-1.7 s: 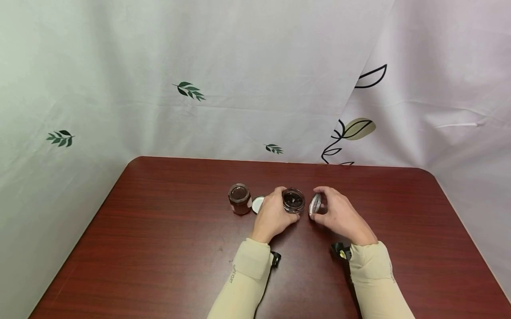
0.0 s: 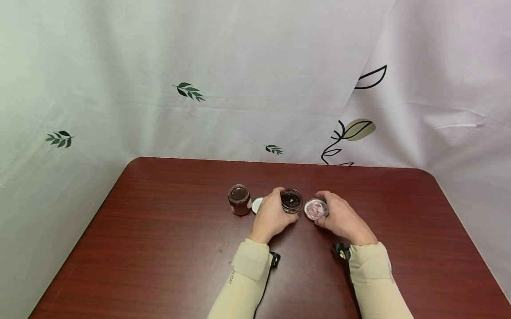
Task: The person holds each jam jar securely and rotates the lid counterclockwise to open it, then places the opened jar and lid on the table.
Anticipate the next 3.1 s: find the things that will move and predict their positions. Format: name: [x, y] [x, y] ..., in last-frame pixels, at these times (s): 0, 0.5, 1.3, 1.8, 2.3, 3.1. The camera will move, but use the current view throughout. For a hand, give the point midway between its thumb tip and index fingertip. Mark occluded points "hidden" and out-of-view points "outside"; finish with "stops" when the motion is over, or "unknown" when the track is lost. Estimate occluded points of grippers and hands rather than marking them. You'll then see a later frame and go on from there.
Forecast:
left hand: [287, 203] [287, 203] [287, 203] [287, 204] [286, 200] [271, 190]
right hand: [316, 209] [315, 209] [314, 210] [314, 210] [314, 209] [313, 198]

